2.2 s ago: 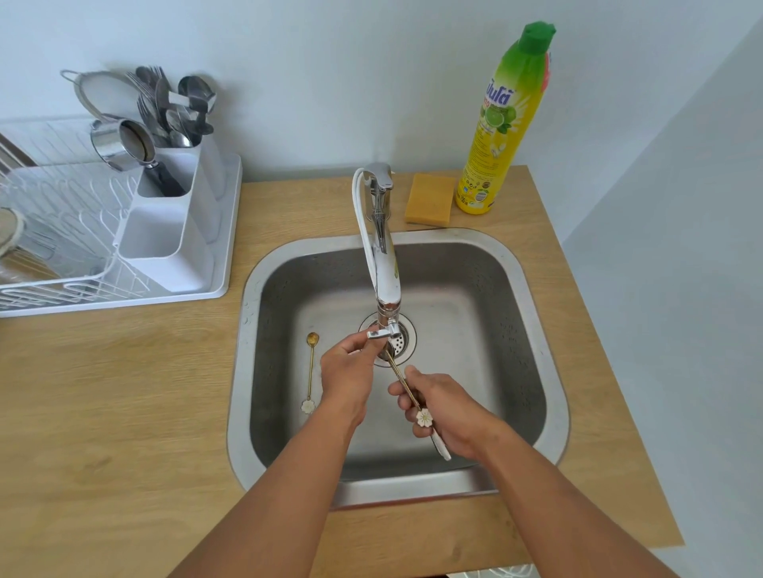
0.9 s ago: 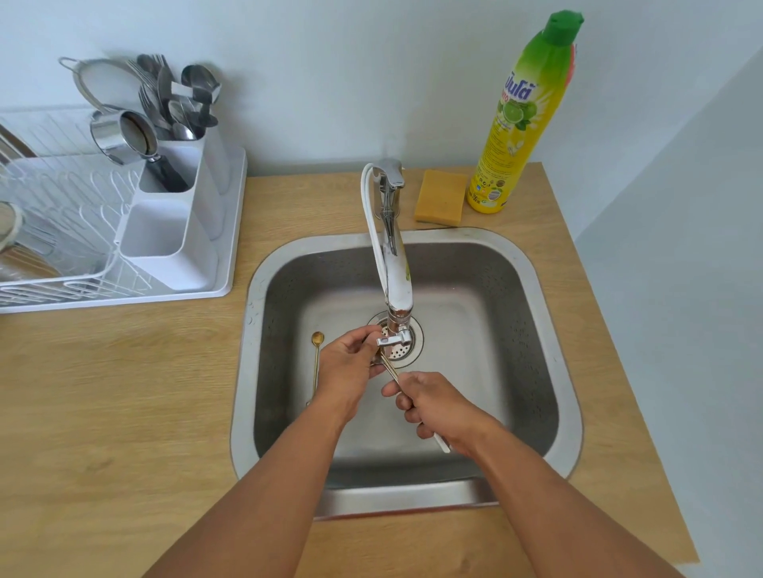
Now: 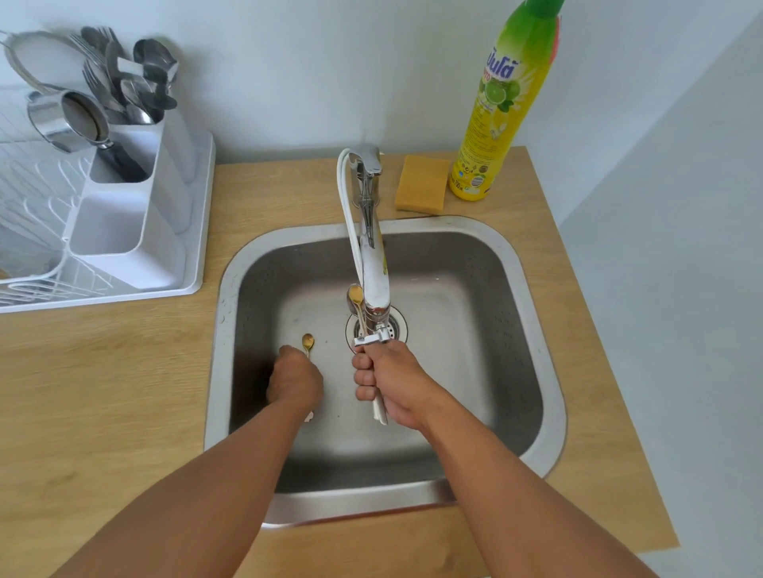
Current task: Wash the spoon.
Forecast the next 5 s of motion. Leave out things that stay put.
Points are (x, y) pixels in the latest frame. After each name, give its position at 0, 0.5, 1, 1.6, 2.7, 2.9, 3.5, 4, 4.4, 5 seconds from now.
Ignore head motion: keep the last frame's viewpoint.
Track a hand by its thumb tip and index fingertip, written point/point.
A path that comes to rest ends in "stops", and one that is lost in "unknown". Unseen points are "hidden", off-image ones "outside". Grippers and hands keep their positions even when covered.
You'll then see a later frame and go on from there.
bunch of silver and gold spoons: (368, 354) (397, 367) (414, 386) (424, 384) (391, 380) (365, 348) (402, 370) (423, 383) (417, 385) (414, 391)
small gold spoon with flower-tipped handle: (309, 377) (370, 383) (390, 381) (396, 380) (368, 367) (334, 345) (367, 374) (400, 387) (400, 389) (405, 402)
left hand: (302, 367)/(296, 364) (364, 365)/(366, 369) (385, 358)/(386, 360) (375, 345)/(382, 338) (369, 336)/(378, 338) (359, 341)/(370, 334) (363, 331)/(370, 340) (387, 338)/(383, 344) (370, 339)/(380, 340) (361, 339)/(368, 336)
right hand: (367, 350)/(356, 347) (401, 364)/(386, 378) (413, 375)/(402, 390) (424, 377)/(412, 387) (387, 358)/(371, 374) (359, 345)/(342, 355) (396, 358)/(385, 381) (420, 375)/(408, 389) (410, 375)/(399, 384) (401, 378)/(402, 389)

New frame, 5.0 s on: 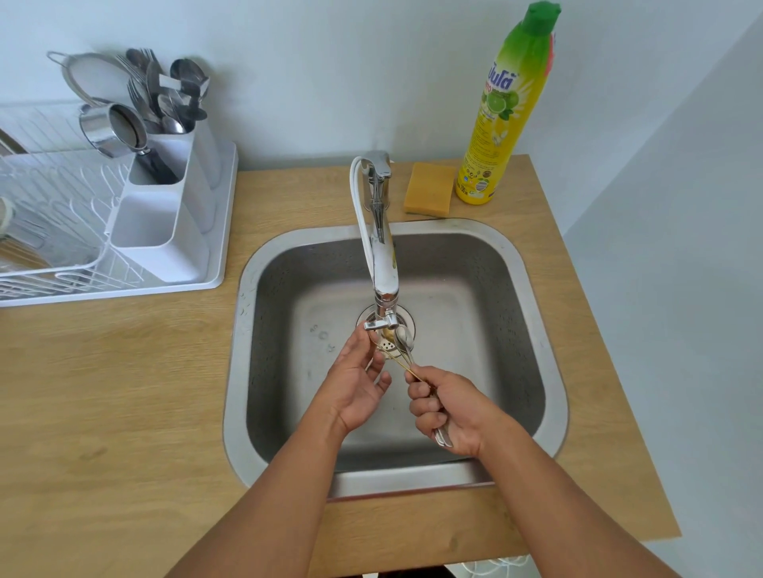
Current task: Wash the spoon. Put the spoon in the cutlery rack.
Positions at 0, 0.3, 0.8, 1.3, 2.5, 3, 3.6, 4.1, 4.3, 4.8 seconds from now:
bunch of silver and gold spoons: (421, 381) (416, 384) (418, 379) (415, 376) (403, 386) (388, 368) (376, 356) (370, 380) (370, 364) (307, 341)
small gold spoon with flower-tipped handle: (411, 374) (403, 371) (394, 371) (393, 369) (400, 379) (385, 358) (373, 345) (366, 367) (367, 352) (306, 324)
left hand: (370, 331)/(377, 330) (362, 327)/(376, 335) (373, 335)/(379, 339) (362, 336)/(371, 334) (386, 328)/(386, 324) (374, 324)/(383, 320) (371, 309)/(381, 316) (358, 331)/(374, 340) (356, 335)/(368, 339) (296, 327)/(313, 321)
right hand: (408, 369)/(409, 378) (405, 372)/(406, 381) (406, 370)/(406, 383) (409, 372)/(402, 384) (402, 359)/(390, 384) (383, 349)/(367, 367) (368, 338)/(360, 348) (358, 363)/(351, 372) (364, 350)/(354, 364) (303, 327)/(289, 342)

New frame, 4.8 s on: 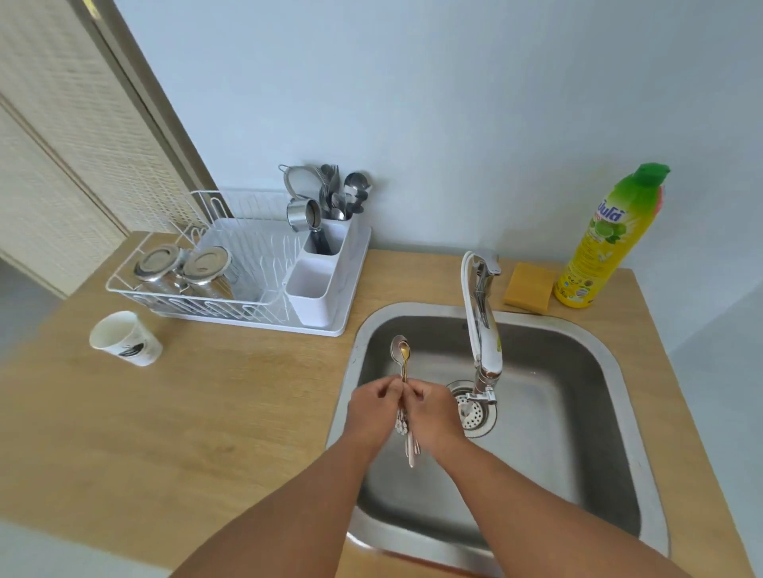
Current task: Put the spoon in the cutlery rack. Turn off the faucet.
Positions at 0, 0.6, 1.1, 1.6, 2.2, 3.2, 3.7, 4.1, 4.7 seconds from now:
bunch of silver and gold spoons: (405, 398) (329, 266) (305, 240) (304, 242) (321, 271) stops
small gold spoon with flower-tipped handle: (403, 384) hidden hidden hidden hidden (307, 278) stops
left hand: (397, 384)/(411, 382) (313, 255)/(323, 249) (290, 232)/(302, 227) (290, 241)/(298, 236) (281, 371)/(281, 353) (277, 411)/(273, 372) (274, 416)/(274, 375) (273, 418)/(271, 374) (268, 413)/(267, 374)
right hand: (402, 386)/(389, 395) (320, 253)/(313, 263) (299, 233)/(293, 240) (293, 239)/(296, 247) (311, 270)/(318, 270) (325, 271)/(330, 286) (354, 298)/(356, 314) (409, 407)/(406, 415) (530, 332)/(534, 346)

